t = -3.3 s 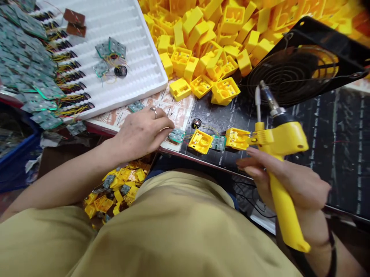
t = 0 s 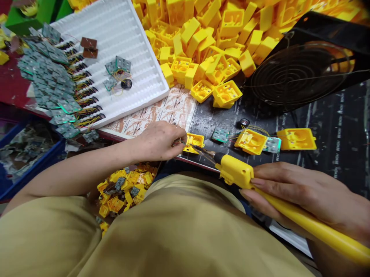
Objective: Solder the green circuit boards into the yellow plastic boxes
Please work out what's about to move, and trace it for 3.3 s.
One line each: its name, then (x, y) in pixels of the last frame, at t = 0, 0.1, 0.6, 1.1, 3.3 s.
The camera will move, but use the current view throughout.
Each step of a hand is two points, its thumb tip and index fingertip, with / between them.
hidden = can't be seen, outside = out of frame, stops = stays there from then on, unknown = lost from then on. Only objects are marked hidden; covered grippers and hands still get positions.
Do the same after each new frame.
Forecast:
yellow soldering gun: (240, 173) (238, 172) (255, 170) (239, 171) (234, 167)
left hand: (179, 144)/(179, 146) (178, 143)/(179, 146) (180, 143)/(176, 145) (180, 143)/(177, 146) (185, 135)/(182, 136)
right hand: (244, 188)/(247, 184) (241, 189)/(246, 185) (263, 184)/(272, 187) (243, 185)/(248, 185) (236, 178)/(246, 184)

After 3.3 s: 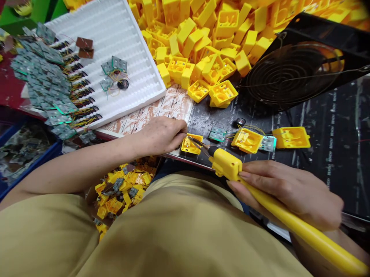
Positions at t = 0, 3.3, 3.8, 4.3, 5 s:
yellow soldering gun: (230, 165) hidden (317, 141) (223, 106) (253, 123)
yellow plastic box: hidden hidden (208, 122) (205, 122) (216, 149)
yellow plastic box: hidden hidden (196, 134) (181, 134) (192, 143)
left hand: (182, 134)/(179, 136) (232, 85)/(227, 79) (200, 145)/(209, 125) (180, 138)/(184, 122) (191, 141)/(196, 125)

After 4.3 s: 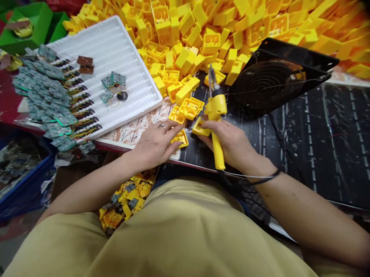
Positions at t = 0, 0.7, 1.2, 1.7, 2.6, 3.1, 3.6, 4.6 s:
yellow soldering gun: (216, 112) (243, 125) (238, 132) (228, 125) (256, 127) (259, 129) (261, 131) (208, 121)
yellow plastic box: (202, 127) (213, 151) (219, 150) (220, 149) (227, 146) (228, 149) (230, 152) (230, 152)
yellow plastic box: (180, 139) (191, 147) (201, 145) (206, 144) (210, 147) stops
left hand: (180, 143)/(182, 127) (191, 145)/(193, 130) (200, 147)/(204, 127) (197, 135)/(186, 111) unknown
right hand: (203, 137)/(202, 128) (219, 147)/(222, 139) (224, 160)/(224, 148) (207, 154)/(207, 141) (224, 153)/(231, 138) unknown

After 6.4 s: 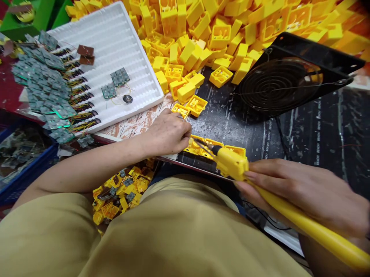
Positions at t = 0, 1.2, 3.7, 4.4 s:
yellow soldering gun: (234, 164) (254, 140) (286, 141) (229, 134)
yellow plastic box: (195, 145) (193, 145) (198, 143) (185, 144)
green circuit board: hidden (173, 142) hidden (164, 139)
left hand: (185, 137)/(182, 140) (173, 128)/(174, 129) (185, 140)/(186, 139) (122, 82)/(122, 76)
right hand: (232, 187)/(239, 173) (221, 159)/(222, 146) (261, 167)/(256, 152) (207, 152)/(212, 144)

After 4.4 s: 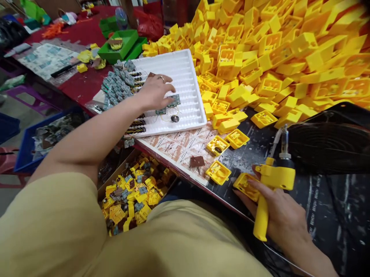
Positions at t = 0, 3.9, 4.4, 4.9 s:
yellow soldering gun: (273, 178) (324, 245) (323, 246) outside
yellow plastic box: (247, 186) (283, 204) stops
yellow plastic box: (218, 172) (244, 186) stops
left hand: (173, 103)/(174, 99) (240, 174)/(234, 175) stops
right hand: (242, 189)/(251, 183) (332, 273)/(341, 265) (335, 276)/outside (321, 252)/(340, 231)

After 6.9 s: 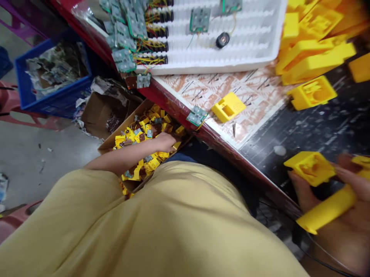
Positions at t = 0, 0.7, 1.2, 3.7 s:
yellow soldering gun: (353, 189) outside outside hidden
yellow plastic box: (310, 167) (317, 167) (324, 167) (315, 168)
yellow plastic box: hidden (230, 168) (302, 147) (302, 147)
yellow plastic box: (228, 107) (228, 107) (169, 123) hidden
left hand: (180, 147)/(180, 143) (234, 177)/(250, 156) (185, 136)/(202, 121) (266, 123)/(253, 117)

